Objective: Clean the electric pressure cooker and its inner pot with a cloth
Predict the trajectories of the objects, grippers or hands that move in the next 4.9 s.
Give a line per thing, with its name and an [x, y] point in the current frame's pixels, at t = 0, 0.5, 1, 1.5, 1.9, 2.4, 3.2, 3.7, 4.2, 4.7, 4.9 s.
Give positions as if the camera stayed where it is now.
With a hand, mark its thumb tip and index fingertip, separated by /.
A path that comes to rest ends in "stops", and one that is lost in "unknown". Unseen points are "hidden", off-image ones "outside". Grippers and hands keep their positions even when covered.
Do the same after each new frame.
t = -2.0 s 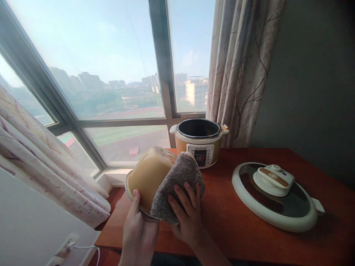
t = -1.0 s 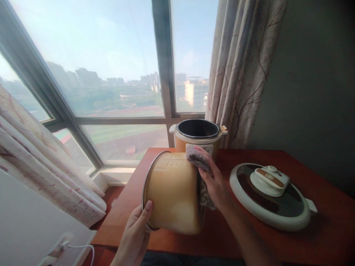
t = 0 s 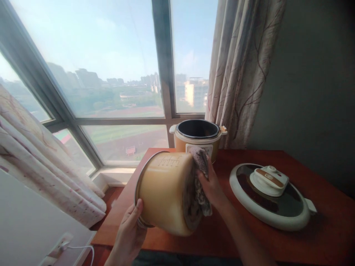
golden inner pot: [169, 193] [162, 190] [158, 193] [161, 192] [168, 190] [168, 189] [164, 192] [172, 196] [155, 188] [140, 186] [143, 185]
gray patterned cloth: [202, 181] [196, 208] [184, 186] [193, 189] [201, 188] [197, 189] [204, 194] [200, 184] [196, 210] [198, 211] [197, 213]
left hand: [145, 202]/[147, 190] [144, 207]/[146, 195] [153, 213]/[158, 201] [142, 208]/[142, 195] [149, 207]/[153, 198] [156, 205]/[159, 198] [144, 203]/[147, 193] [157, 210]/[160, 207] [138, 197]/[141, 190] [126, 195]/[125, 191] [126, 196]/[129, 193]
right hand: [198, 170]/[199, 153] [201, 196]/[199, 187] [177, 206]/[168, 175] [186, 172]/[183, 155] [198, 165]/[195, 158] [193, 186]/[185, 164] [203, 169]/[198, 164] [199, 179]/[193, 161] [200, 196]/[197, 189] [209, 184]/[203, 184] [209, 195]/[206, 182]

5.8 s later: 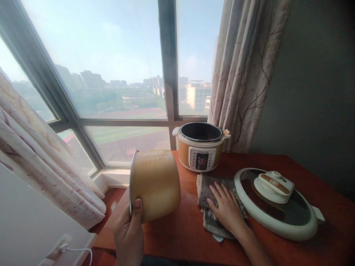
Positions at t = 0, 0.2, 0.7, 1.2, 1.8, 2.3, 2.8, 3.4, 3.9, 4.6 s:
golden inner pot: [155, 185] [155, 181] [163, 171] [178, 144] [203, 115] [203, 117] [200, 122] [199, 129] [200, 131] [201, 140]
gray patterned cloth: [217, 205] [221, 211] [195, 219] [196, 215] stops
gold and white pressure cooker body: [201, 147] [201, 147] [201, 147] [201, 147] [201, 147] [201, 147] [201, 147] [201, 147] [201, 147] [203, 163]
left hand: [142, 200]/[144, 200] [140, 198]/[145, 200] [152, 196]/[156, 205] [186, 182]/[187, 185] [198, 127]/[196, 116] [183, 108]/[182, 109] [182, 119]/[183, 118] [182, 129]/[183, 129] [182, 131]/[183, 131] [179, 137]/[181, 135]
right hand: [209, 199]/[210, 186] [212, 211]/[211, 194] [180, 228]/[181, 205] [226, 139]/[218, 130] [227, 108]/[224, 102] [225, 111]/[227, 111] [219, 112]/[220, 114] [216, 127]/[219, 126] [217, 133]/[219, 132] [223, 140]/[223, 142]

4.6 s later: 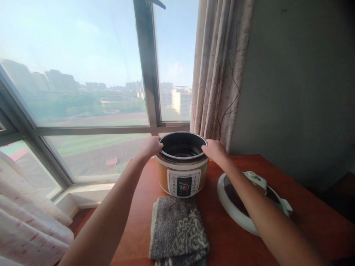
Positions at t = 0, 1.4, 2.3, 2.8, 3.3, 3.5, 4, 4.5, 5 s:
round pressure cooker lid: [255, 200] [254, 203] [243, 150] [181, 140] [180, 142] [181, 142] [181, 144] stops
left hand: [160, 145]/[163, 143] [152, 150]/[152, 144] [154, 150]/[153, 142] [154, 150]/[156, 143] [154, 148]/[156, 142] [153, 147]/[153, 142] stops
right hand: [205, 147]/[205, 147] [241, 184]/[244, 179] [249, 124]/[251, 121] [175, 120]/[183, 118] [170, 125]/[179, 123] [171, 125]/[180, 124] [171, 127]/[180, 126] stops

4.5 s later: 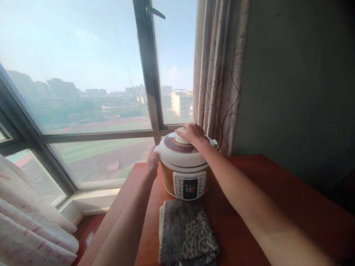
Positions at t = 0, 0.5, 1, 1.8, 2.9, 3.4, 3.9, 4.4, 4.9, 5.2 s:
gold and white pressure cooker body: [186, 179] [187, 179] [187, 180] [189, 179] [227, 180] [247, 187] stops
round pressure cooker lid: [185, 147] [186, 148] [185, 148] [187, 147] [226, 148] [247, 152] stops
left hand: [158, 152]/[157, 146] [157, 152]/[156, 146] [158, 151]/[156, 146] [158, 152]/[161, 152] [194, 152]/[195, 152] [213, 155]/[214, 158] [207, 169]/[208, 166] [176, 213]/[182, 214] [175, 223]/[184, 219] [175, 223]/[184, 219]
right hand: [176, 131]/[184, 129] [177, 132]/[184, 129] [176, 133]/[182, 132] [223, 139]/[219, 145] unknown

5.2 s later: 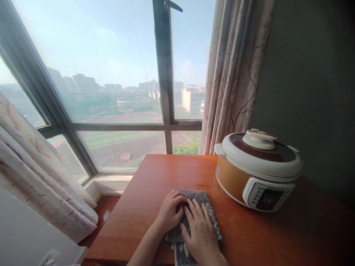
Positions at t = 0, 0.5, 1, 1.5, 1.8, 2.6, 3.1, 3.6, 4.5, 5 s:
left hand: [181, 209]/[190, 206] [182, 207]/[189, 205] [182, 208]/[189, 205] [182, 208]/[189, 205] [182, 207]/[189, 206] [181, 208]/[188, 207] [181, 207]/[188, 206] [181, 207]/[188, 206] [179, 203]/[185, 204] [174, 198]/[178, 193]
right hand: [184, 224]/[182, 205] [184, 223]/[183, 204] [185, 224]/[183, 204] [185, 224]/[183, 204] [184, 225]/[182, 204] [187, 223]/[184, 215] [202, 202]/[197, 201] [219, 191]/[210, 188] [214, 195]/[213, 195] [213, 195]/[213, 201]

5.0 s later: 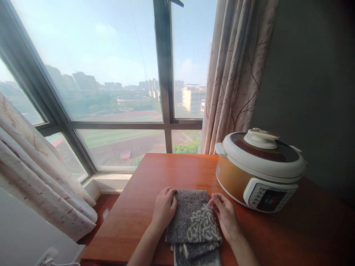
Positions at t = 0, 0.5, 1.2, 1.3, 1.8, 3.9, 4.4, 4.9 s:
gold and white pressure cooker body: [258, 186] [258, 186] [258, 186] [258, 186] [258, 186] [257, 184] [255, 182] [244, 180]
round pressure cooker lid: [263, 151] [263, 151] [263, 151] [263, 151] [263, 151] [262, 150] [259, 149] [247, 146]
left hand: [173, 197]/[177, 193] [173, 197]/[177, 191] [173, 197]/[178, 192] [173, 197]/[178, 192] [174, 197]/[178, 193] [222, 145]/[222, 154] [219, 145]/[218, 151] [210, 144]/[207, 148]
right hand: [213, 195]/[212, 201] [213, 195]/[212, 199] [212, 196]/[213, 193] stops

